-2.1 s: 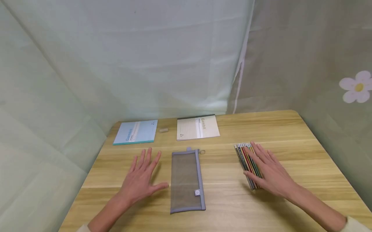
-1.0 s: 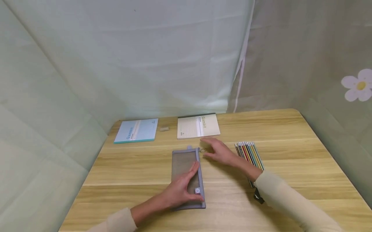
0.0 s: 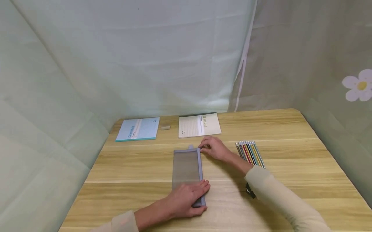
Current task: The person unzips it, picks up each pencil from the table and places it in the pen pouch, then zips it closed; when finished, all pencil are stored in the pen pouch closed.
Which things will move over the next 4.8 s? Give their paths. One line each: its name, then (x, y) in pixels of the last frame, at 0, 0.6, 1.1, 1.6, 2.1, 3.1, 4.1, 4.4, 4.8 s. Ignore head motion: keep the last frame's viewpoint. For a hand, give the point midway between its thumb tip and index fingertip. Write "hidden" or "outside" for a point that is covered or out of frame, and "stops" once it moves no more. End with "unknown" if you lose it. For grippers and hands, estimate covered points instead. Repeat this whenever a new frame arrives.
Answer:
gray mesh zipper pen pouch: (189, 178) (187, 165) (192, 158) (195, 158) (195, 158) (197, 159) (197, 162) stops
left hand: (203, 197) (192, 189) (181, 178) (168, 165) (161, 155) (161, 152) (187, 159) (211, 164) (223, 166)
right hand: (193, 150) (198, 146) (204, 139) (213, 142) (217, 147) (220, 155) (219, 159) stops

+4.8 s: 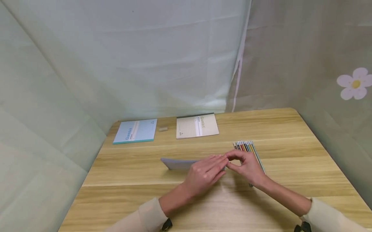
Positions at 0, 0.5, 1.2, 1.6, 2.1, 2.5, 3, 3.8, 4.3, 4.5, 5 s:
gray mesh zipper pen pouch: (192, 164) (191, 165) (182, 162) (204, 162) (200, 162) (201, 161) (201, 161) (202, 165) stops
left hand: (221, 167) (220, 164) (212, 162) (200, 160) (180, 160) (162, 161) (157, 162) (174, 164) (192, 166) stops
right hand: (218, 162) (218, 162) (217, 164) (221, 164) (223, 164) stops

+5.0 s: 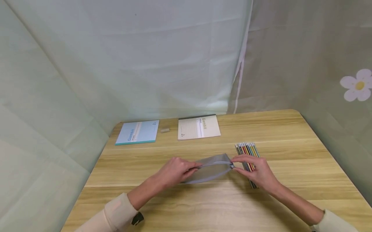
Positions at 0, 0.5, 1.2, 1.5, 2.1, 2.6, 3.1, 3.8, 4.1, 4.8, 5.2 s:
gray mesh zipper pen pouch: (205, 169) (199, 165) (196, 167) stops
teal striped pencil: hidden hidden (263, 165) (263, 165) (263, 165) (264, 164) (265, 163) (266, 156) (267, 156) (269, 148) (263, 150)
left hand: (194, 169) (190, 167) (185, 167) stops
right hand: (228, 166) (240, 158) (259, 147) (261, 149) (257, 155) (257, 157) (258, 156) (258, 154) (259, 153) (259, 146) (253, 141)

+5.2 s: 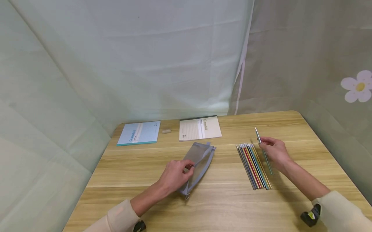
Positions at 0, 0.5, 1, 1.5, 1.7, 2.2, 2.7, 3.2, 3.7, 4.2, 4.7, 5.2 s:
teal striped pencil: (264, 151) (239, 156) (221, 161) (212, 160) (209, 163) (206, 164) (203, 165) (201, 165) hidden hidden hidden hidden
right hand: (254, 142) (233, 148) (217, 153) (209, 153) (206, 156) (203, 158) (199, 161) (199, 159) (206, 156) (229, 151) (253, 153) (254, 157)

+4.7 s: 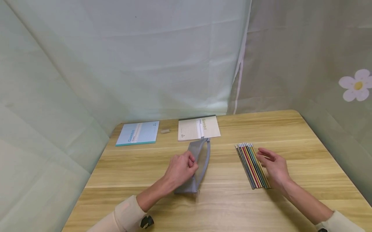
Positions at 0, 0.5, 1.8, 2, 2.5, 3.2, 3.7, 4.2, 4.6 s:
yellow striped pencil: (261, 166) (261, 166) (262, 165) (262, 165) (262, 161) (259, 149) (240, 147) (220, 152) (210, 158)
right hand: (252, 153) (253, 157) (254, 159) (254, 159) (255, 158) (251, 144) (232, 141) (215, 146) (205, 151)

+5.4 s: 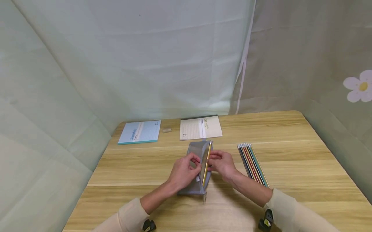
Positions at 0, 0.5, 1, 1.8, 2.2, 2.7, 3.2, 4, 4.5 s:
yellow striped pencil: (260, 166) (260, 166) (260, 166) (260, 166) (260, 166) (260, 166) (261, 165) (262, 158) (264, 150)
right hand: (201, 158) (200, 158) (206, 154) (236, 147) (251, 152) (251, 156) (252, 156) (255, 155) (256, 148)

